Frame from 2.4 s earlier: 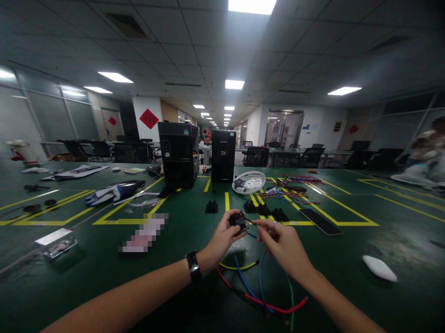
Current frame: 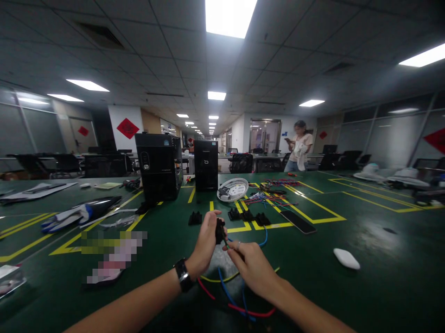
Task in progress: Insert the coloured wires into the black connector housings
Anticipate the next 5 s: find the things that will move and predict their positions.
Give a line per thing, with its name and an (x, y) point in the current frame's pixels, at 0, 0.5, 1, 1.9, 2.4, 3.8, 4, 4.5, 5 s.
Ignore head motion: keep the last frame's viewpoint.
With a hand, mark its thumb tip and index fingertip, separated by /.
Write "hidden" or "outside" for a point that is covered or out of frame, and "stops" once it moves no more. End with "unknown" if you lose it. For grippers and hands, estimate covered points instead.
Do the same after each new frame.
black connector housing: (220, 230) (235, 209) (208, 203) hidden hidden (212, 218) stops
black connector housing: (234, 215) (234, 215) (234, 215) (234, 215) (234, 213) (225, 240) (223, 238) (222, 238) (226, 243)
green wire with yellow end: (250, 263) (261, 236) (257, 252) (261, 264) stops
blue wire: (244, 298) (244, 298) (244, 298) (217, 275) (231, 250) (258, 222) (260, 217) (255, 218) (256, 219)
left hand: (214, 214)/(221, 213) (227, 199)/(227, 193) (205, 191)/(208, 195) (221, 202)/(219, 201) (234, 221)/(232, 209) (234, 252)/(227, 230) (233, 249)/(225, 229) (235, 248)/(224, 229) (236, 249)/(226, 232)
right hand: (230, 249)/(225, 259) (243, 224)/(237, 225) (242, 241)/(239, 246) (227, 289)/(219, 286) (237, 257)/(228, 250) (260, 219)/(261, 216) (261, 213)/(264, 212) (265, 210)/(267, 214) (261, 213)/(265, 216)

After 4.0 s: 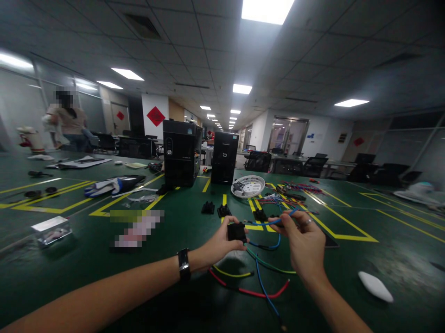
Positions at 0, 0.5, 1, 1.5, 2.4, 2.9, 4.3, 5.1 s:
black connector housing: (236, 232) (236, 233) (239, 238) (236, 242) (236, 209) (242, 204) (239, 216) (239, 216)
black connector housing: (260, 216) (260, 216) (260, 216) (260, 216) (260, 216) (260, 216) (225, 219) (217, 224)
red wire: (245, 290) (245, 290) (245, 290) (245, 290) (245, 290) (245, 290) (243, 236) (246, 239)
blue wire: (280, 219) (273, 219) (274, 220) (264, 231) (259, 223) (256, 246) hidden (244, 243)
left hand: (246, 246)/(239, 224) (249, 245)/(238, 223) (249, 246)/(240, 227) (235, 226)/(235, 227) (232, 190)/(238, 193) (243, 190)/(244, 196) (235, 229)/(227, 213) (217, 229)/(217, 212)
right hand: (282, 215)/(285, 214) (287, 213)/(286, 217) (282, 215)/(284, 219) (267, 227)/(271, 232) (262, 226)/(259, 234) (264, 245)/(262, 245) (251, 252)/(246, 248) (247, 242)/(235, 228)

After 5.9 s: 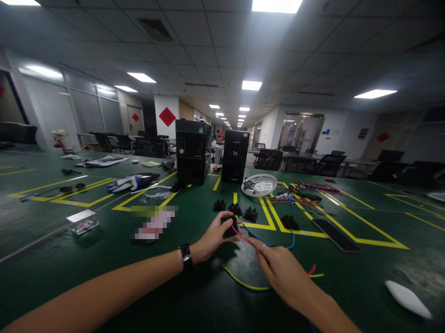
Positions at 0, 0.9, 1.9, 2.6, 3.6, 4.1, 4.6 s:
black connector housing: (230, 227) (236, 216) (273, 208) hidden (270, 219) stops
black connector housing: (290, 222) (290, 222) (290, 222) (292, 223) (229, 234) (230, 237) (232, 237)
red wire: (256, 247) (251, 257) (295, 258) stops
blue wire: hidden hidden hidden (290, 289) (264, 246) (258, 246) (251, 254)
left hand: (233, 219)/(232, 216) (235, 203)/(238, 204) (276, 201)/(275, 207) (299, 229)/(292, 221) (241, 246)/(233, 227) (242, 250)/(234, 223) (240, 245)/(236, 222)
right hand: (258, 252)/(243, 237) (254, 255)/(249, 261) (249, 299)/(246, 275) (301, 310)/(286, 296) (264, 240)/(261, 245) (259, 247)/(254, 249) (253, 255)/(244, 255)

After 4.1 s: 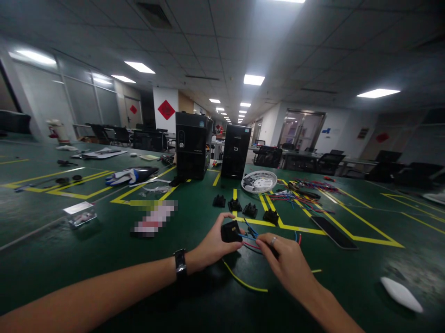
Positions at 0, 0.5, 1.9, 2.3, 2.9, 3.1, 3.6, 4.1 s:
black connector housing: (231, 232) (233, 232) (251, 174) (269, 195) (292, 222) stops
black connector housing: (219, 201) (219, 201) (219, 201) (219, 201) (221, 200) (222, 200) (223, 222) (233, 239)
yellow-green wire: (243, 282) (243, 282) (243, 282) (243, 282) (243, 282) (231, 283) (247, 240) (245, 248)
blue wire: (260, 241) (252, 249) (263, 238) (262, 241) (261, 245) (261, 245) hidden hidden
left hand: (242, 245)/(235, 218) (240, 240)/(237, 217) (250, 165)/(257, 166) unknown
right hand: (260, 242)/(254, 244) (254, 250)/(244, 250) (265, 234)/(265, 244) (269, 245)/(264, 237) (240, 294)/(242, 268) (241, 290)/(241, 287) (253, 247)/(246, 246) (248, 253)/(238, 242)

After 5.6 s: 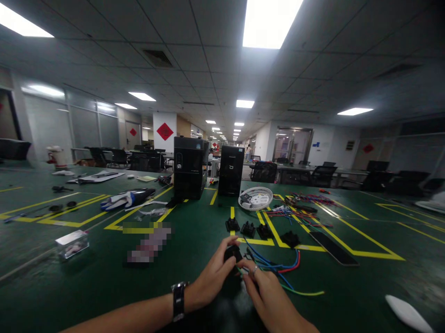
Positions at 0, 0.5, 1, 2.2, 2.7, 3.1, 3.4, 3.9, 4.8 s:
black connector housing: (233, 256) (233, 256) (232, 257) (241, 238) (217, 211) (222, 225) hidden hidden hidden
red wire: (289, 270) (289, 270) (289, 270) (289, 270) (289, 270) (289, 270) (264, 270) (259, 297) (251, 295)
yellow-green wire: (244, 271) (244, 278) (243, 280) (257, 259) (271, 252) hidden hidden hidden hidden
green wire with yellow end: (300, 293) (300, 293) (300, 293) (300, 293) (300, 293) (300, 289) (300, 287) (307, 307) (308, 297)
blue wire: (250, 265) (250, 265) (250, 265) (250, 265) (250, 265) (250, 265) (251, 264) outside (295, 331)
blue wire: (281, 266) (281, 266) (281, 266) (281, 266) (281, 266) (281, 266) (291, 267) (292, 288) (293, 283)
left hand: (234, 260)/(238, 238) (234, 255)/(234, 232) (236, 257)/(230, 228) (241, 222)/(246, 222) (212, 201)/(215, 199) (216, 209)/(220, 210) (232, 220)/(230, 213) (224, 223)/(223, 213) (233, 228)/(228, 218)
right hand: (244, 274)/(234, 264) (241, 282)/(231, 268) (241, 283)/(232, 271) (248, 259)/(242, 273) (262, 255)/(259, 262) (262, 268)/(262, 249) (259, 274)/(255, 262) (250, 309)/(248, 289) (261, 300)/(254, 292)

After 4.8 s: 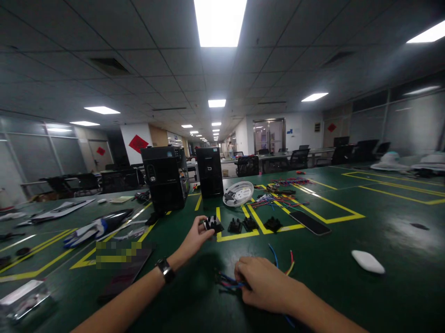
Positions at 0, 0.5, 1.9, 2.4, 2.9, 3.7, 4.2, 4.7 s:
black connector housing: (213, 225) (208, 241) (228, 254) (227, 252) (226, 253) (230, 269) (217, 227) (213, 204)
green wire with yellow end: (285, 275) (273, 274) (262, 269) (262, 267) (262, 266) (267, 278) (254, 267) (261, 262)
blue wire: (278, 310) (269, 303) stops
blue wire: (274, 265) hidden hidden hidden hidden (272, 254) stops
left hand: (213, 230)/(208, 220) (214, 251)/(206, 234) (234, 269)/(229, 235) (232, 266)/(227, 234) (233, 266)/(227, 234) (231, 282)/(231, 246) (220, 226)/(225, 221) (207, 195)/(211, 195)
right hand: (247, 291)/(240, 285) (235, 268)/(239, 281) (235, 255)/(237, 258) (235, 253)/(237, 256) (235, 253)/(236, 256) (234, 272)/(239, 263) (230, 249)/(232, 267) (242, 252)/(241, 261)

